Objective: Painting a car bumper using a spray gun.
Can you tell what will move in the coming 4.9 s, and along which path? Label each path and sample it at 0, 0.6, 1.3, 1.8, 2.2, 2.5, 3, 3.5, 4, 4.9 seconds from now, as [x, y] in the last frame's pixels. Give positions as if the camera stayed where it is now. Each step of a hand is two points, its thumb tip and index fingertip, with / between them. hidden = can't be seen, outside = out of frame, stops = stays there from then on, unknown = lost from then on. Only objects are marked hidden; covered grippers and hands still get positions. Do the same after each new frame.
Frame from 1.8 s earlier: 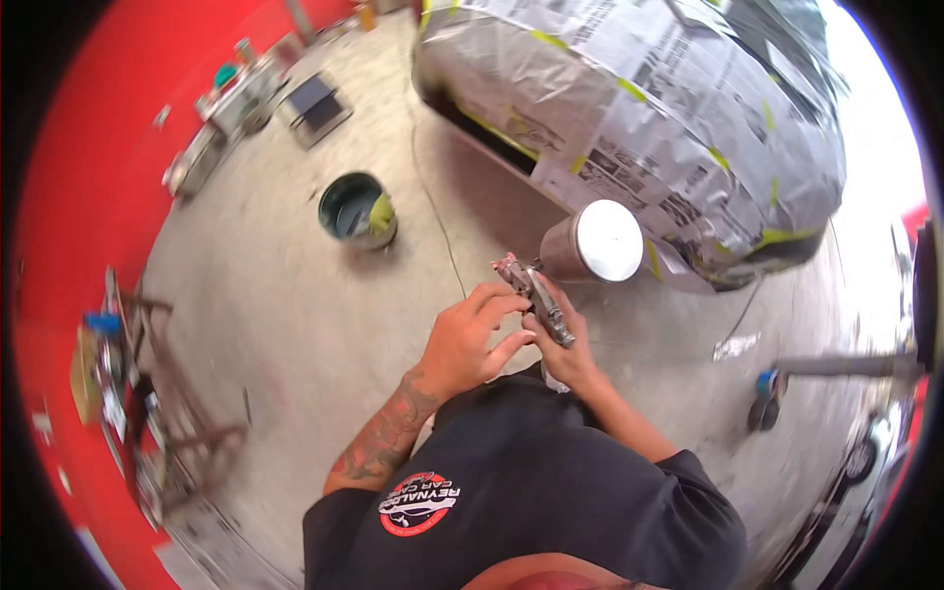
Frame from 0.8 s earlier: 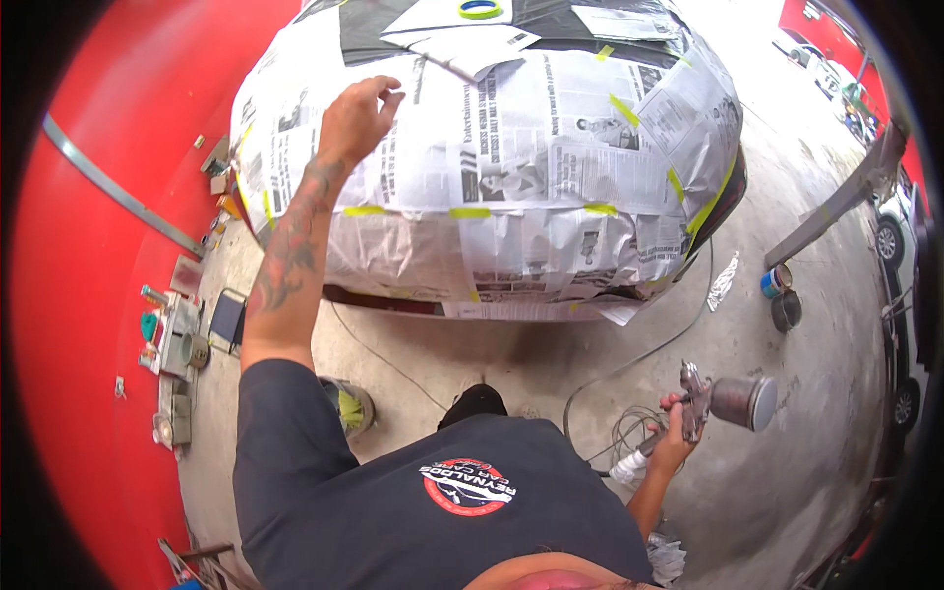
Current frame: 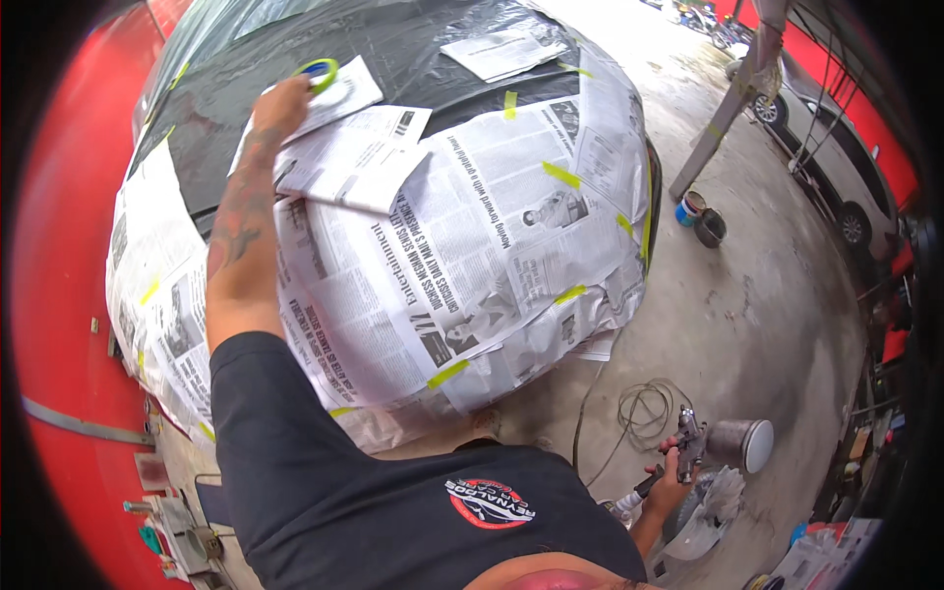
metal spray gun with paint cup: [705, 442] [701, 471] [698, 486] [689, 484] [737, 441] [723, 439] [730, 446] [673, 435] [618, 419] [612, 429]
folded newspaper piece: [501, 49] [501, 49] [501, 49] outside [681, 375] [658, 484] [662, 463] [579, 472] [560, 474] [554, 481]
yellow-green masking tape roll: [316, 75] [304, 105] [341, 86] [341, 86] [341, 86] [341, 86] [341, 86] [341, 86] hidden hidden
left hand: [301, 91]/[302, 88] [291, 112]/[292, 105] [440, 39]/[430, 32] [461, 6]/[455, 2] [680, 360]/[693, 351] [683, 460]/[692, 451] [656, 462]/[658, 432] [602, 433]/[607, 436] [592, 452]/[595, 451] [584, 456]/[586, 455]
right hand: [673, 447]/[694, 430] [672, 469]/[687, 460] [669, 478]/[688, 472] [659, 482]/[687, 473] [705, 453]/[733, 432] [690, 466]/[722, 429] [704, 463]/[729, 434] [657, 444]/[666, 428] [604, 427]/[613, 415] [600, 430]/[600, 427]

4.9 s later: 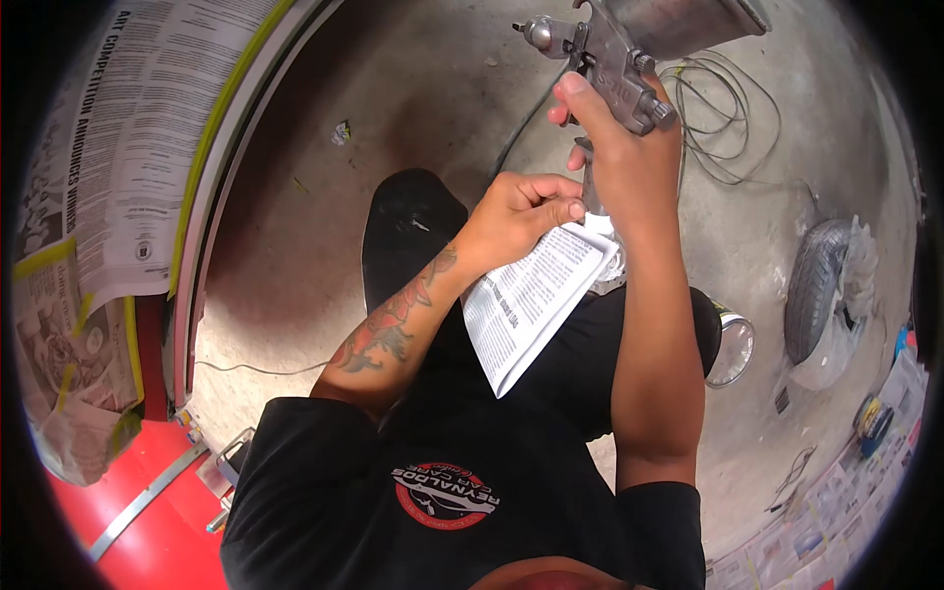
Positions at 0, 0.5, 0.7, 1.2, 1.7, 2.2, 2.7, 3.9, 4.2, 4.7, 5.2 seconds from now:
metal spray gun with paint cup: [619, 62] [608, 71] [605, 69] [603, 67] [639, 67] [599, 105] [632, 110] [670, 109] [641, 111] [646, 119] [656, 106]
folded newspaper piece: [534, 302] [529, 302] [527, 303] [523, 289] [399, 166] [257, 109] [254, 102] [253, 94] [252, 97] [250, 94] [294, 124]
left hand: [581, 205]/[590, 202] [570, 212]/[582, 205] [568, 213]/[577, 207] [548, 213]/[559, 204] [355, 182]/[346, 167] [248, 128]/[246, 124] [245, 114]/[241, 108] [245, 120]/[244, 118] [245, 126]/[244, 123] [243, 127]/[245, 124] [283, 161]/[289, 162]
right hand: [566, 70]/[573, 73] [556, 83]/[568, 86] [550, 82]/[564, 82] [549, 78]/[559, 73] [583, 75]/[595, 69] [526, 151]/[547, 63] [550, 178]/[570, 71] [591, 177]/[614, 84] [572, 197]/[586, 89] [574, 195]/[588, 93] [589, 146]/[607, 74]

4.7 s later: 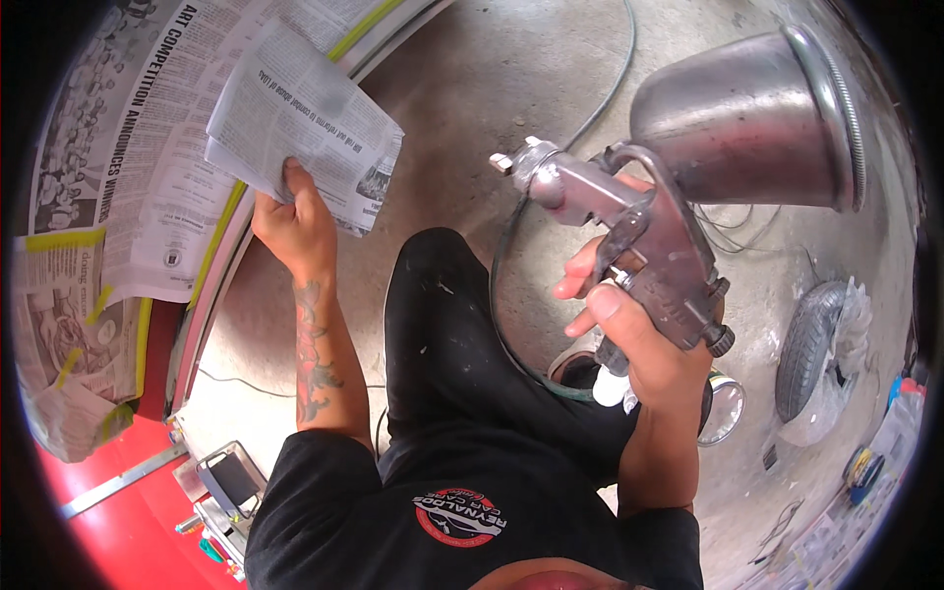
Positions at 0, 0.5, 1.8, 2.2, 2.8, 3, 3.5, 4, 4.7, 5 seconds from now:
metal spray gun with paint cup: [667, 218] [675, 202] [588, 196] [652, 182] [655, 179] [658, 183] [598, 213] [580, 222] [573, 237] [632, 205]
folded newspaper piece: [305, 127] [338, 163] [341, 146] [341, 135] [343, 135] [340, 137] [337, 135] [335, 144] [335, 130] [344, 126]
left hand: [291, 157]/[292, 153] [323, 196]/[327, 197] [327, 177]/[324, 171] [325, 166]/[321, 159] [326, 166]/[322, 160] [325, 167]/[320, 161] [322, 166]/[318, 158] [324, 172]/[322, 165] [325, 161]/[323, 154] [332, 156]/[329, 148]
right hand: [601, 280]/[621, 189] [616, 235]/[637, 167] [540, 243]/[560, 174] [588, 207]/[594, 166] [607, 197]/[599, 177] [600, 202]/[599, 171] [555, 255]/[577, 184] [527, 273]/[555, 202] [524, 277]/[548, 211] [569, 232]/[602, 175]

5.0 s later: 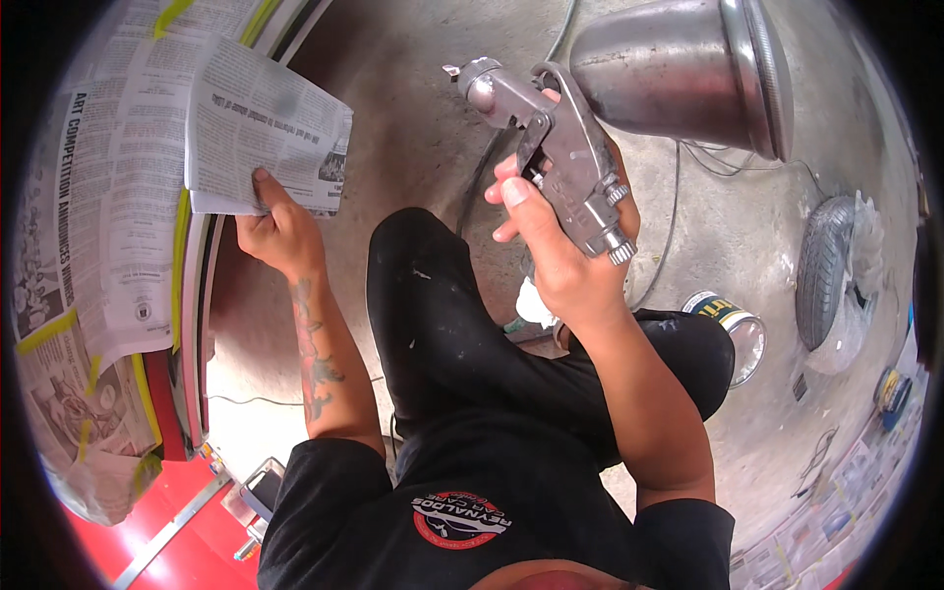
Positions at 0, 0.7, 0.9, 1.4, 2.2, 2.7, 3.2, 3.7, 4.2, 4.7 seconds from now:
metal spray gun with paint cup: [583, 136] [600, 102] [598, 99] [619, 116] [626, 132] [644, 90] [675, 87] [687, 114] [688, 102] [697, 112]
folded newspaper piece: [268, 133] [410, 23] [397, 11] [402, 11] [391, 15] [383, 10] [392, 4] outside outside outside
left hand: [261, 167]/[261, 158] [434, 37]/[450, 29] [426, 20]/[434, 13] outside outside outside stops
right hand: [510, 184]/[538, 108] [541, 154]/[567, 76] [534, 159]/[559, 77] [549, 168]/[568, 75] [558, 188]/[571, 103] [572, 133]/[589, 63] [602, 121]/[610, 67] [621, 166]/[626, 79] [630, 142]/[640, 77] [631, 154]/[646, 85]

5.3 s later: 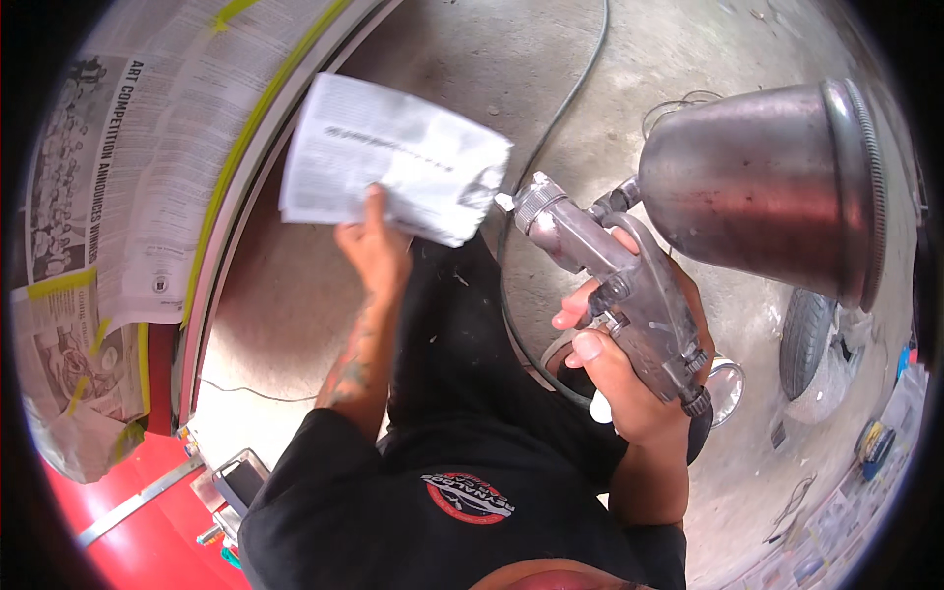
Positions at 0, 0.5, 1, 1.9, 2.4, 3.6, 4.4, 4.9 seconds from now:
metal spray gun with paint cup: [656, 273] [601, 304] [702, 281] [623, 291] [689, 249] [563, 208] [547, 175] [558, 171]
folded newspaper piece: [392, 159] [292, 172] [294, 172] [291, 174] [302, 180] [322, 166] [384, 127] [387, 76]
left hand: [374, 182]/[379, 178] [275, 198]/[283, 197] [278, 197]/[285, 196] [274, 200]/[280, 198] [283, 207]/[292, 206] [309, 195]/[311, 188] [392, 143]/[397, 126] [403, 87]/[413, 77]
right hand: [583, 328]/[605, 237] [534, 376]/[546, 284] [615, 344]/[672, 240] [554, 369]/[569, 269] [613, 297]/[658, 208] [512, 256]/[531, 184] [508, 204]/[523, 153] [518, 196]/[528, 152]

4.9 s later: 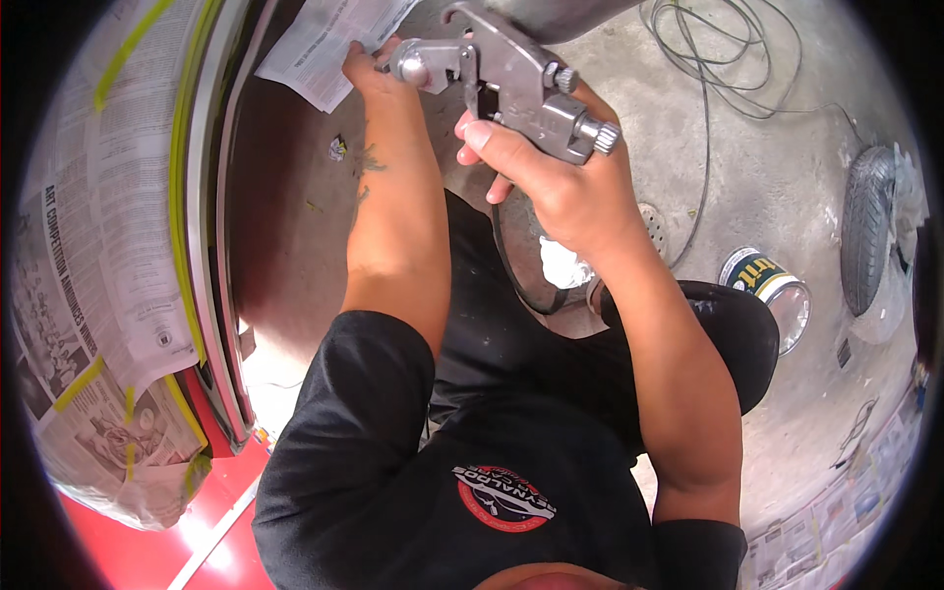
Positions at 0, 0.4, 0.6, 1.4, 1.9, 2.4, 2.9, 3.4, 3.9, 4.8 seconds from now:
metal spray gun with paint cup: [519, 77] [508, 76] [529, 82] [605, 67] [569, 150] [644, 192] [698, 222] [670, 245] [677, 208] [769, 197]
folded newspaper piece: [327, 41] [312, 41] [338, 34] [432, 112] [265, 217] [235, 203] [232, 199] [234, 202] [241, 200] [244, 204]
left hand: [348, 46]/[357, 32] [333, 34]/[339, 13] [352, 33]/[362, 12] [422, 118]/[411, 101] [258, 248]/[266, 231] [227, 233]/[242, 225] [226, 227]/[243, 223] [231, 231]/[245, 227] [239, 230]/[252, 222] [241, 234]/[252, 226]
right hand: [468, 127]/[474, 65] [463, 136]/[465, 69] [484, 137]/[488, 69] [526, 157]/[534, 53] [495, 272]/[496, 110] [533, 334]/[570, 147] [557, 378]/[621, 138] [543, 410]/[586, 181] [539, 387]/[626, 127] [599, 357]/[639, 138]

